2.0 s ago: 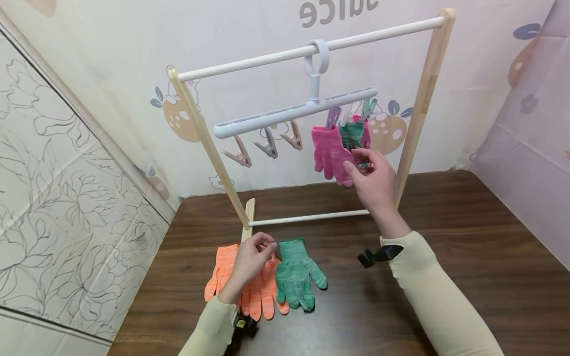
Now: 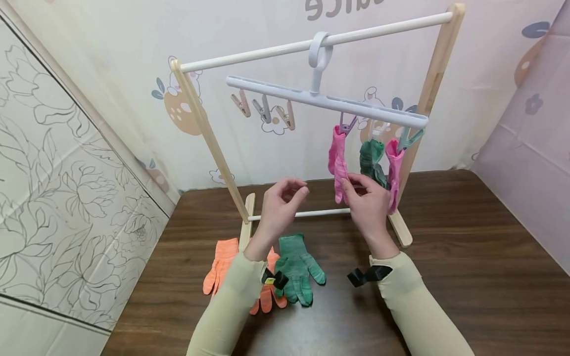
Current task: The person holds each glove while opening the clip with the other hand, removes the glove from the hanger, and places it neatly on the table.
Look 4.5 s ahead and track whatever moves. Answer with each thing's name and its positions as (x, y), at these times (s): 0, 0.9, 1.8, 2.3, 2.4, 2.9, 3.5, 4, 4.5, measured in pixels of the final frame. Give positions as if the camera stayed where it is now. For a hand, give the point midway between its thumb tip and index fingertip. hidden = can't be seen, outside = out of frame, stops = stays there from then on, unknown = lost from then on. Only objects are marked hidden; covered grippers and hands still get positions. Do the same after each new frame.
pink knit glove: (338, 163) (341, 169) (346, 181) (349, 181) (349, 181) (349, 185) (346, 187) (342, 191) (342, 201)
left hand: (315, 188) (350, 126) (359, 121) (365, 120) (365, 121) (365, 122) (359, 120) stops
right hand: (353, 176) (356, 178) (355, 178) (363, 168) (364, 168) (367, 170) (364, 174) (361, 179) (362, 191)

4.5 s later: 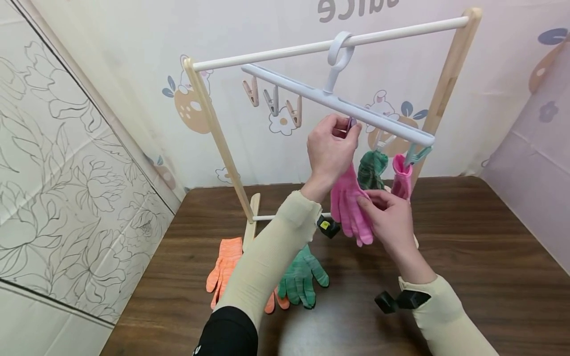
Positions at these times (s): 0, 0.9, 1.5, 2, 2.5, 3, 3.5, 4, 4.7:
pink knit glove: (349, 203) (340, 246) (333, 267) (333, 270) (339, 273) stops
green knit glove: (372, 171) (372, 171) (372, 171) (372, 171) (372, 171) (372, 171) (370, 179) (367, 187) (370, 187)
right hand: (369, 195) (355, 232) (348, 252) (351, 255) (358, 246) (370, 218) (392, 195) (392, 186) (396, 186)

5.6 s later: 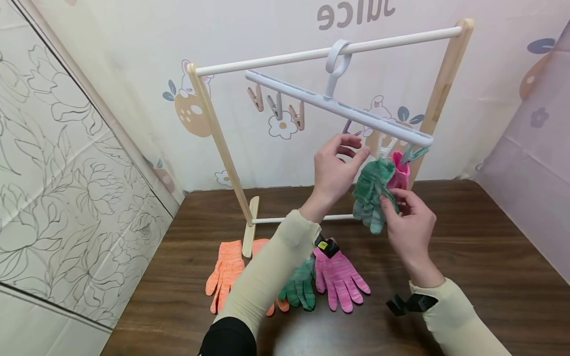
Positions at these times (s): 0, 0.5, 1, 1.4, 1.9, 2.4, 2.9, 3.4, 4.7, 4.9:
green knit glove: (372, 193) (369, 200) (367, 207) (366, 207) (364, 206) (366, 210) (366, 232) (370, 252) (373, 273) (373, 273)
left hand: (375, 144) (392, 145) (396, 143) (395, 143) (390, 141) (388, 143) (388, 144) (394, 145) stops
right hand: (396, 193) (387, 196) (385, 198) (382, 198) (382, 200) (382, 208) (383, 222) (386, 233) (390, 249) (396, 244)

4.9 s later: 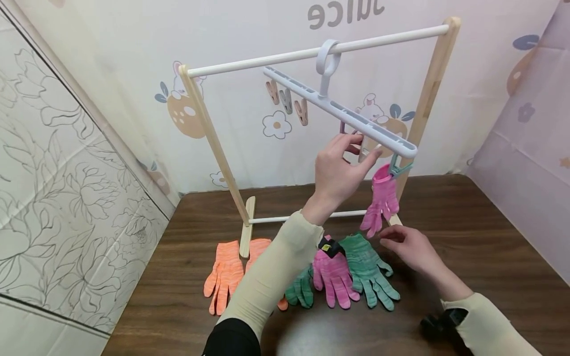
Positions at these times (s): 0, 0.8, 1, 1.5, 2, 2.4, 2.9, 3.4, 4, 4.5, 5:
pink knit glove: (382, 199) (382, 199) (382, 199) (378, 197) (375, 193) (377, 198) (375, 200) (374, 207) (375, 215) stops
left hand: (383, 145) (381, 145) (381, 144) (382, 144) (382, 143) (381, 145) (376, 154) (387, 162) (407, 164) (408, 164) (405, 167)
right hand: (391, 240) (407, 218) (403, 215) (386, 200) (386, 197) (394, 199) (392, 200) (390, 201) (391, 203) stops

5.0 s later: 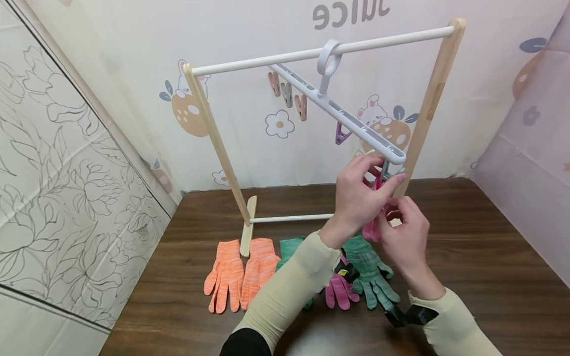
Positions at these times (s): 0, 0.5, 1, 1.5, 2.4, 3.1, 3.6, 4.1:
pink knit glove: (374, 220) (375, 219) (376, 219) (380, 221) (396, 237) (405, 259) (402, 266) (402, 269)
right hand: (389, 206) (391, 206) (393, 205) (398, 207) (415, 225) (418, 240) (416, 245) (422, 243)

